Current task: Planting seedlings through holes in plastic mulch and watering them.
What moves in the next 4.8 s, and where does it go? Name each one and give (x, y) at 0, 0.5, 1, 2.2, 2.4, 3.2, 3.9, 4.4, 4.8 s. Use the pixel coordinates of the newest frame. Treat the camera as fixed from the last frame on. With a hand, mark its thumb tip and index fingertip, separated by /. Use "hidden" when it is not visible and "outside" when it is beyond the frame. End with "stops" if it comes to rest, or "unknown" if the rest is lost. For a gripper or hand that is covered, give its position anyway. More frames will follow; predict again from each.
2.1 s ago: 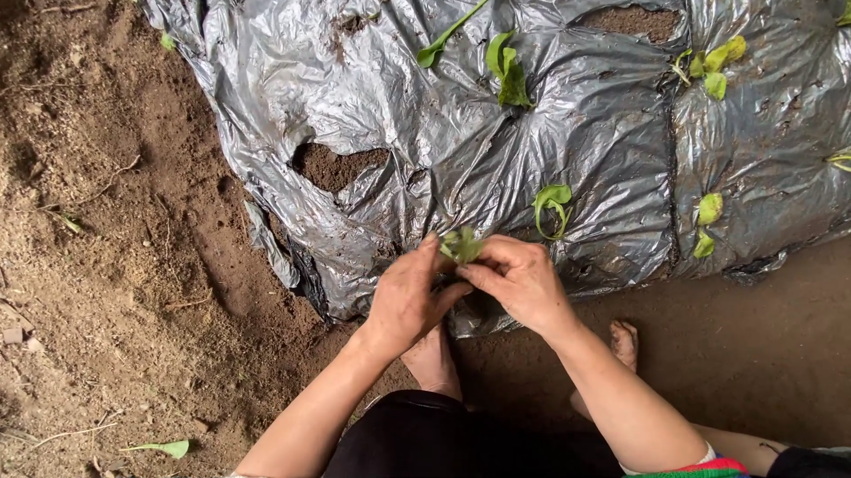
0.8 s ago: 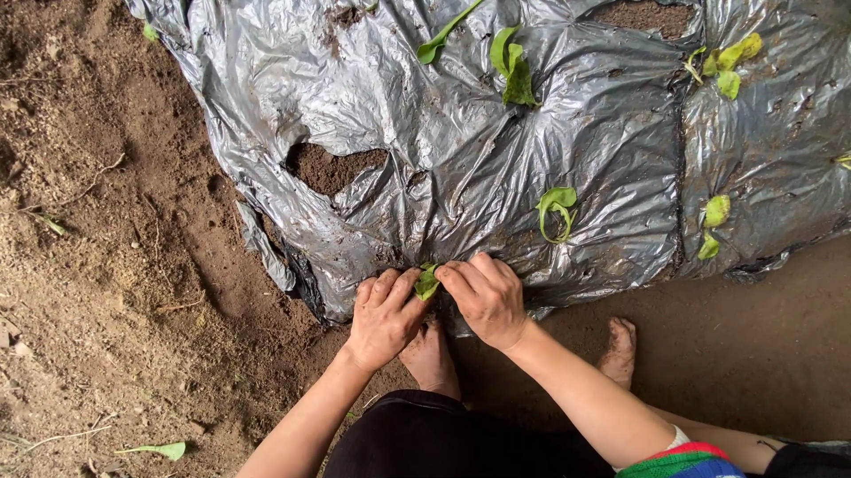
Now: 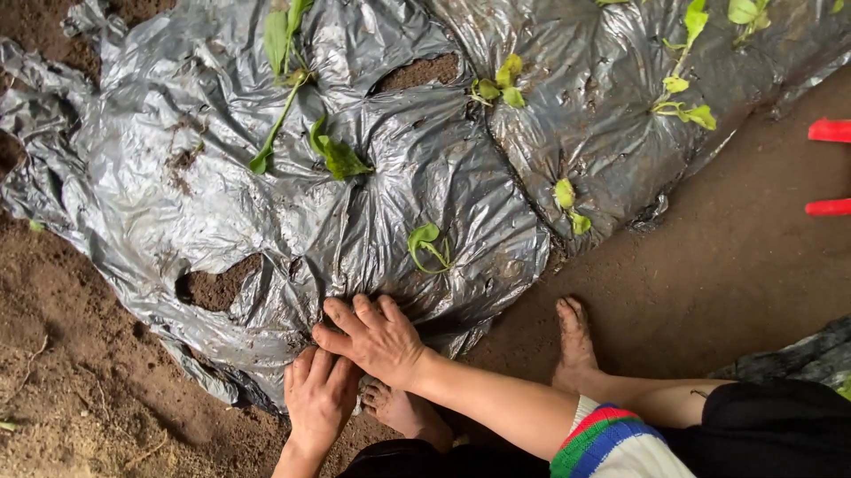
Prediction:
left hand: (353, 361)/(344, 351) (345, 356)/(340, 353) (352, 356)/(344, 346) (310, 469)/(302, 465) unknown
right hand: (357, 327)/(315, 326) (351, 338)/(312, 323) (357, 335)/(329, 327) outside outside outside outside outside outside

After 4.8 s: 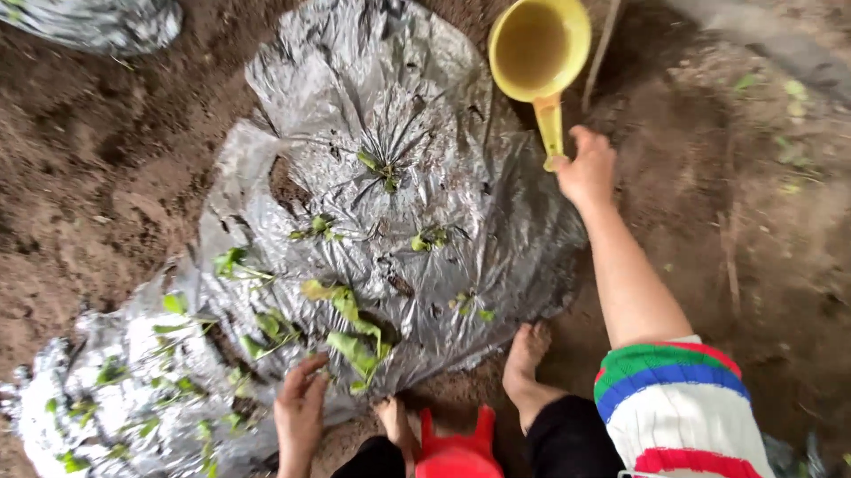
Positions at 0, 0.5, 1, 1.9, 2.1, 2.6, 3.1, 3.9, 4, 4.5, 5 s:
yellow plastic water dipper: (541, 64) (537, 40) (416, 221) (335, 318) (334, 320) (332, 307) (303, 332) (289, 303) (292, 304) (291, 306) (295, 322)
left hand: (325, 377)/(325, 360) (326, 296)/(326, 286) (428, 195)/(432, 194) (347, 322)/(344, 309) (344, 338)/(336, 312) (237, 438)/(235, 390) (289, 401)/(332, 379) (293, 366)/(311, 354) (297, 366)/(315, 358) (295, 371)/(313, 360) (295, 385)/(311, 403)
right hand: (556, 155)/(573, 131) (525, 124)/(542, 118) (469, 320)/(478, 305) (405, 386)/(426, 372) (400, 389)/(420, 376) (401, 400)/(415, 391) (362, 417)/(375, 406) (276, 322)/(283, 313) (283, 339)/(284, 324) (265, 349)/(263, 337) (234, 342)/(210, 337)

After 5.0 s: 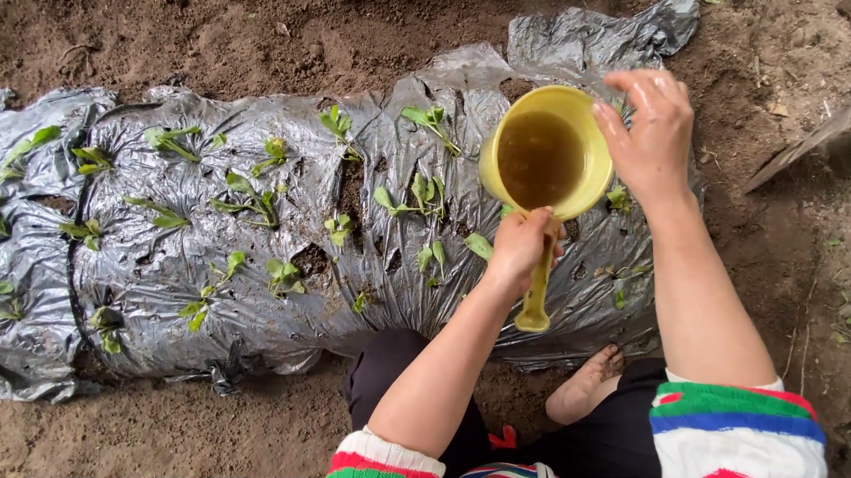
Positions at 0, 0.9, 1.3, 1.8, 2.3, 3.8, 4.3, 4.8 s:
yellow plastic water dipper: (548, 170) (580, 186) (555, 161) (532, 153) (541, 157) (656, 165) (625, 176) (599, 178)
left hand: (548, 210)/(560, 232) (583, 224)/(593, 251) (559, 198)/(566, 225) (536, 193)/(543, 216) (552, 198)/(546, 221) (571, 264)/(537, 271) (621, 164)/(611, 176) (598, 174)/(585, 184)
right hand: (590, 110)/(601, 83) (535, 80)/(574, 79) (522, 168)/(532, 160) (554, 112)/(545, 115) (597, 146)/(599, 145) (696, 194)/(695, 178) (672, 201)/(665, 181) (648, 196)/(643, 175)

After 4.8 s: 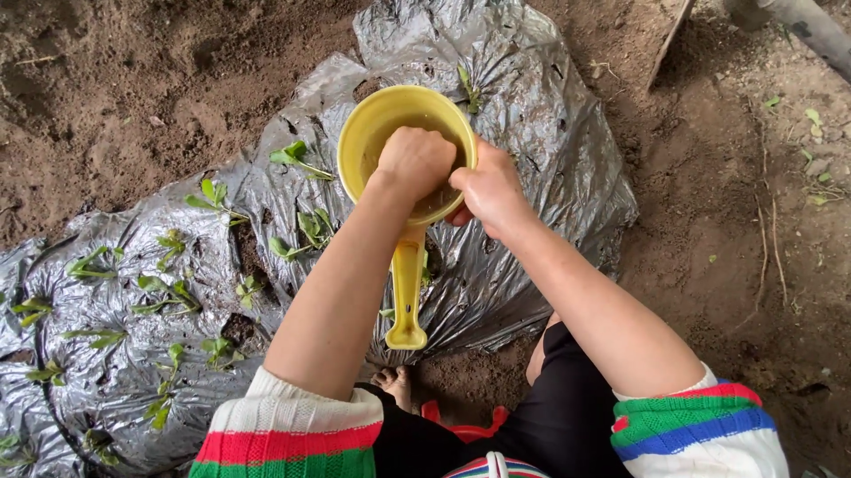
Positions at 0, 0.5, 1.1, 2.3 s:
yellow plastic water dipper: (407, 174) (414, 165) (429, 166) (233, 272)
left hand: (434, 158)/(433, 170) (418, 157)/(451, 133) (394, 226)/(434, 233) (284, 319)/(276, 332)
right hand: (456, 174)/(457, 150) (463, 171)/(455, 145) (471, 186)/(482, 142) (273, 246)/(280, 251)

